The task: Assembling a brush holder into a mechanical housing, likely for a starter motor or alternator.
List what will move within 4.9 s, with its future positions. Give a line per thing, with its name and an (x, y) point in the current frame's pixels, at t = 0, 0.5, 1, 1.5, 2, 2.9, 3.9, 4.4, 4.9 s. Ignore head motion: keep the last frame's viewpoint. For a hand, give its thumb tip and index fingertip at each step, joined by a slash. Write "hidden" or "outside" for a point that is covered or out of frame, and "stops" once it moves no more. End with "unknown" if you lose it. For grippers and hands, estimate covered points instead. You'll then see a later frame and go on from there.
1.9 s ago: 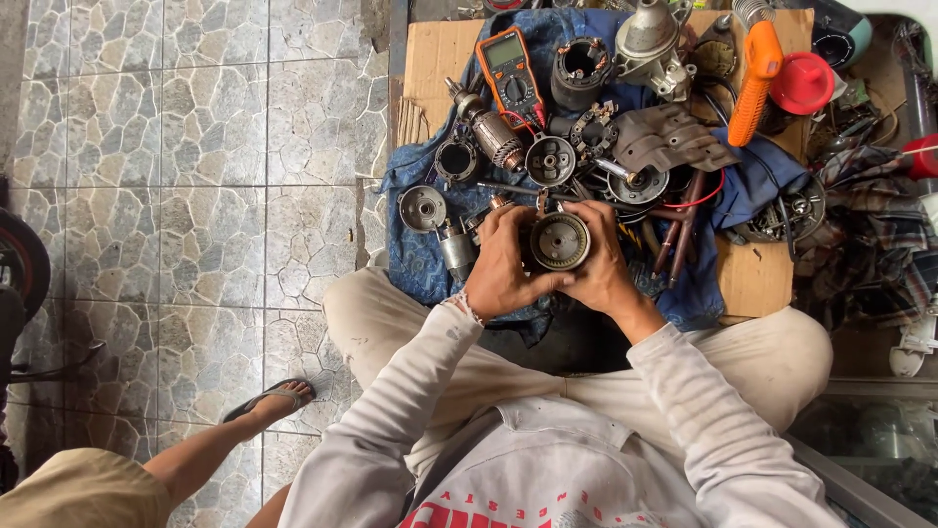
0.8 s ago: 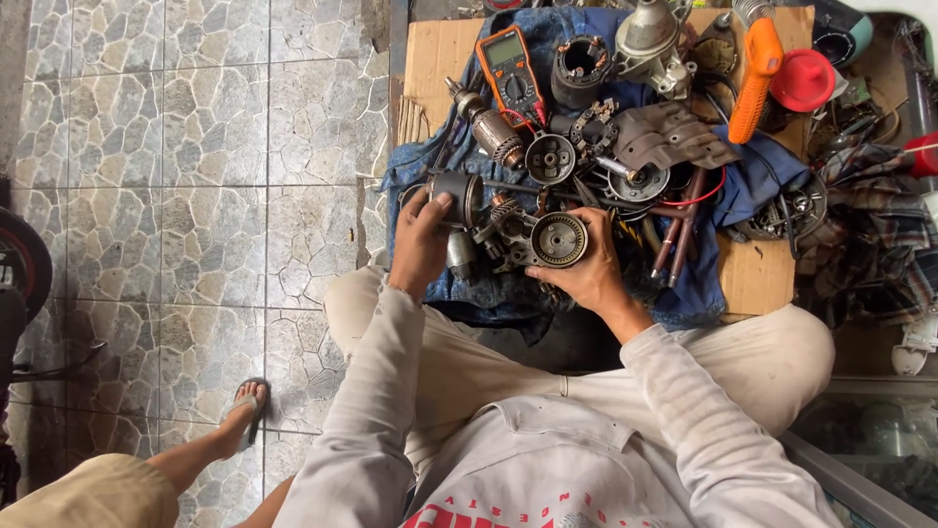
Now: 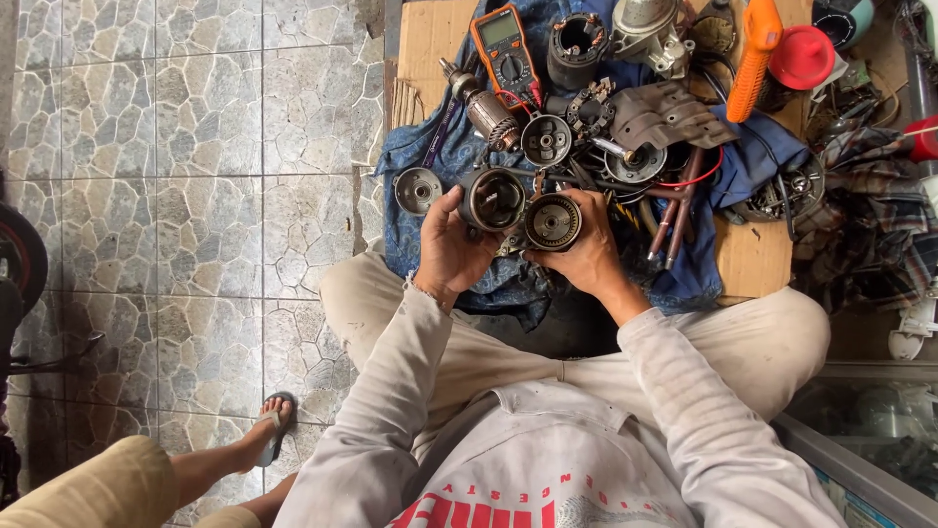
dark cylindrical motor yoke: (492, 201) (506, 201) (503, 199) (493, 197) (507, 211) (551, 218) stops
left hand: (451, 191)/(489, 185) (464, 187)/(512, 187) (478, 188)/(498, 158) (479, 200)/(478, 160) (469, 196)/(499, 182) (577, 246)/(540, 162) (574, 251)/(542, 159) stops
right hand: (521, 256)/(561, 197) (522, 259)/(561, 195) (522, 257)/(560, 196) (521, 257)/(560, 196) (521, 256)/(562, 195) (567, 243)/(571, 177) (532, 219)/(572, 186) (525, 224)/(573, 185) (535, 255)/(557, 196)

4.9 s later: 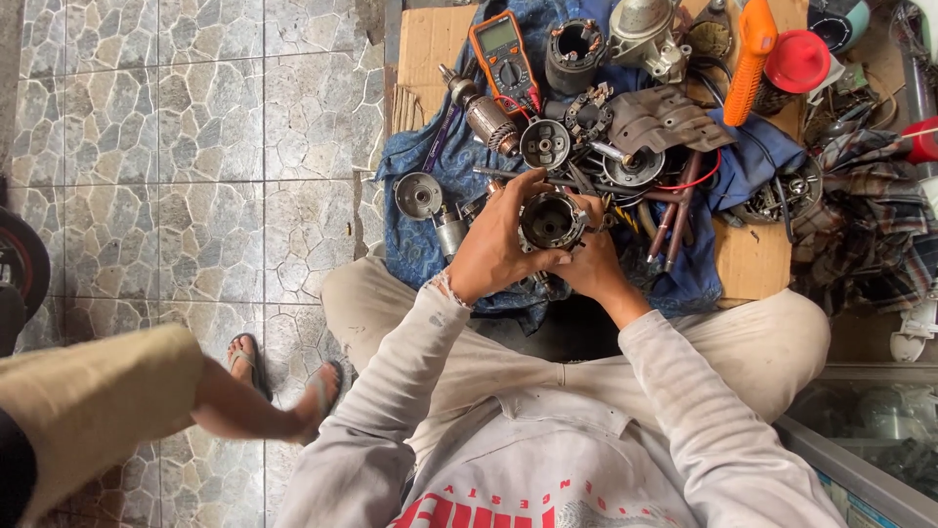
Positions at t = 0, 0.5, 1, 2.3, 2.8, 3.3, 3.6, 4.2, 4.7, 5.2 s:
dark cylindrical motor yoke: (551, 223) (560, 217) (576, 227) (436, 242) (481, 255) (572, 256) (576, 251) (545, 242) (533, 251) (554, 248)
cast aluminium drive housing: hidden (519, 230) (519, 259) (431, 284) (452, 282) (514, 257) (526, 258) (527, 281) (528, 303) (535, 297)
short armature with copper commutator: hidden (501, 207) (501, 207) (503, 208) (486, 190) stops
left hand: (571, 260)/(543, 165) (488, 226)/(493, 192) (470, 190)/(546, 222) (411, 239)/(462, 232) (441, 242)/(482, 235) (519, 244)/(513, 233) (556, 269)/(529, 228) (557, 271)/(517, 205) (538, 300)/(534, 217) (560, 282)/(555, 213)
right hand: (535, 257)/(556, 198) (532, 261)/(562, 202) (544, 305)/(550, 221) (499, 234)/(526, 214) (499, 213)/(506, 184) (559, 280)/(597, 216) (565, 281)/(589, 210) (524, 271)/(550, 193) (501, 282)/(533, 206) (519, 279)/(544, 215)

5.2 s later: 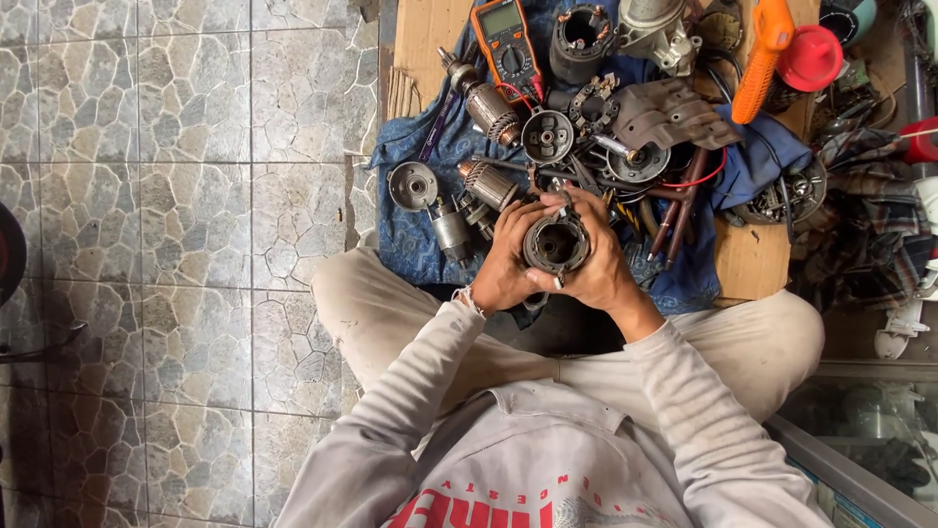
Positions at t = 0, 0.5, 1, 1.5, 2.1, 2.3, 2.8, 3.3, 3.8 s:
cast aluminium drive housing: (535, 295) (532, 271) (530, 249) (528, 227) (530, 237) hidden hidden hidden (531, 243)
left hand: (561, 281)/(557, 209) (555, 264)/(539, 206) (562, 278)/(525, 196) (560, 281)/(514, 193) (566, 278)/(527, 201) (569, 280)/(541, 200) (577, 274)/(548, 200) (571, 275)/(547, 200) (554, 285)/(536, 190)
right hand: (520, 276)/(547, 212) (514, 264)/(563, 209) (518, 276)/(551, 217) (533, 281)/(545, 209) (525, 263)/(566, 200) (522, 266)/(564, 198) (542, 297)/(572, 177) (537, 285)/(562, 192) (538, 273)/(561, 201)

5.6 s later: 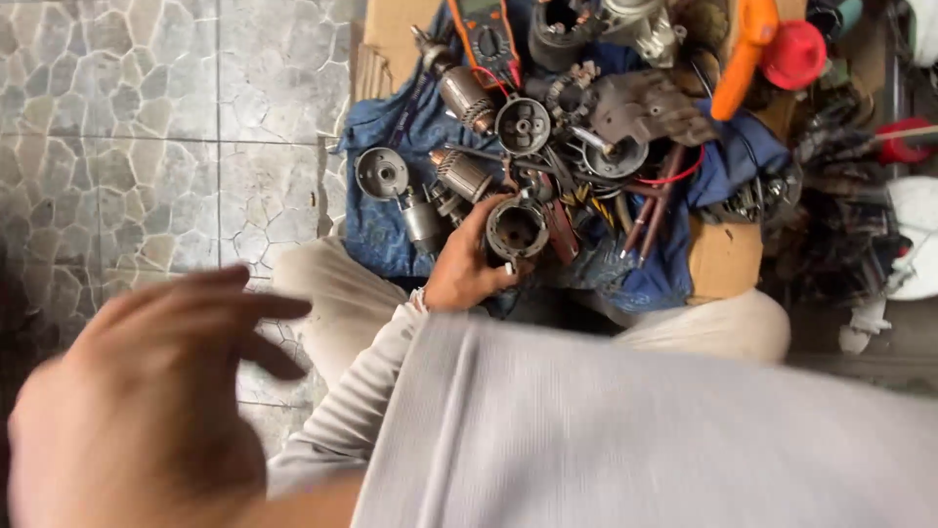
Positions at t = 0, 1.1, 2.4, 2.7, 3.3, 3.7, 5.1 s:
dark cylindrical motor yoke: (516, 230) (533, 240) (534, 250) stops
round brush holder plate: (573, 94) (609, 107) (536, 246) stops
left hand: (291, 338)/(312, 413) (536, 283)/(526, 211) (554, 281)/(529, 207) stops

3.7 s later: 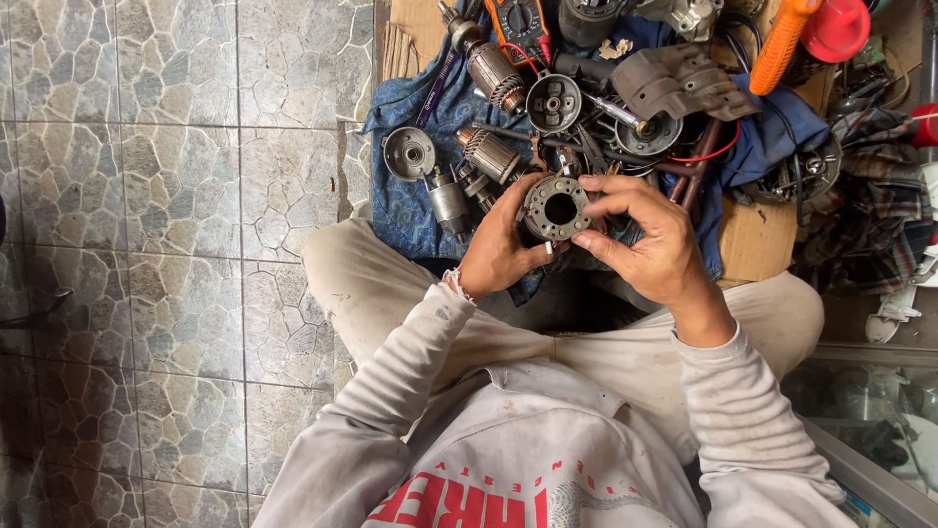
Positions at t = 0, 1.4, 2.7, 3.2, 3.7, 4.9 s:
round brush holder plate: (558, 208) (561, 209) (574, 210) (574, 209) (565, 221) (595, 89)
left hand: (572, 249)/(547, 173) (565, 250)/(547, 177) (515, 222)/(534, 175) (513, 231)/(526, 181) (572, 259)/(542, 185) (551, 253)/(533, 187)
right hand: (574, 236)/(586, 205) (551, 246)/(576, 177) (582, 246)/(578, 175) (592, 238)/(572, 174) (554, 260)/(559, 187) (532, 253)/(557, 178)

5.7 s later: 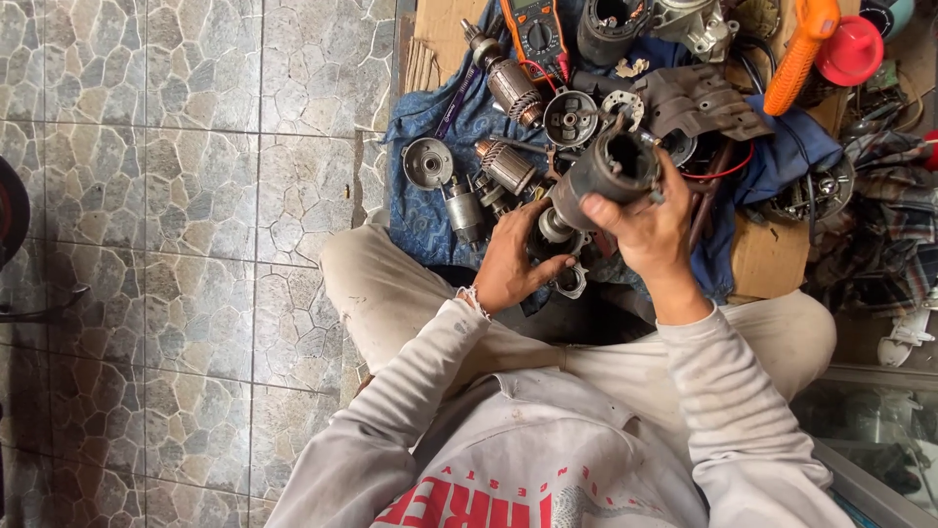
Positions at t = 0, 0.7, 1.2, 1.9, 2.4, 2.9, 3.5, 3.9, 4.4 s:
dark cylindrical motor yoke: (608, 176) (482, 58) (441, 73) (435, 62) (426, 60) (430, 67) stops
cast aluminium drive housing: (561, 261) (557, 243) (554, 256) (548, 254) (544, 253) (550, 241) (577, 260) (570, 263) (565, 268)
ring gear and drive shaft assembly: (560, 220) (505, 147) (466, 149) (456, 141) (449, 136) (449, 128) stops
left hand: (577, 262)/(551, 199) (577, 309)/(538, 199) (574, 303)/(539, 197) (555, 289)/(541, 208) (569, 293)/(534, 197) (556, 304)/(539, 200) (587, 313)/(563, 221) (582, 308)/(551, 229) (574, 309)/(545, 238)
right hand: (573, 202)/(612, 148) (465, 58)/(471, 46) (423, 77)/(443, 70) (419, 80)/(460, 30) (415, 60)/(445, 3) (510, 147)/(504, 125) (574, 120)/(561, 106) (549, 215)/(550, 184) (534, 220)/(541, 203)

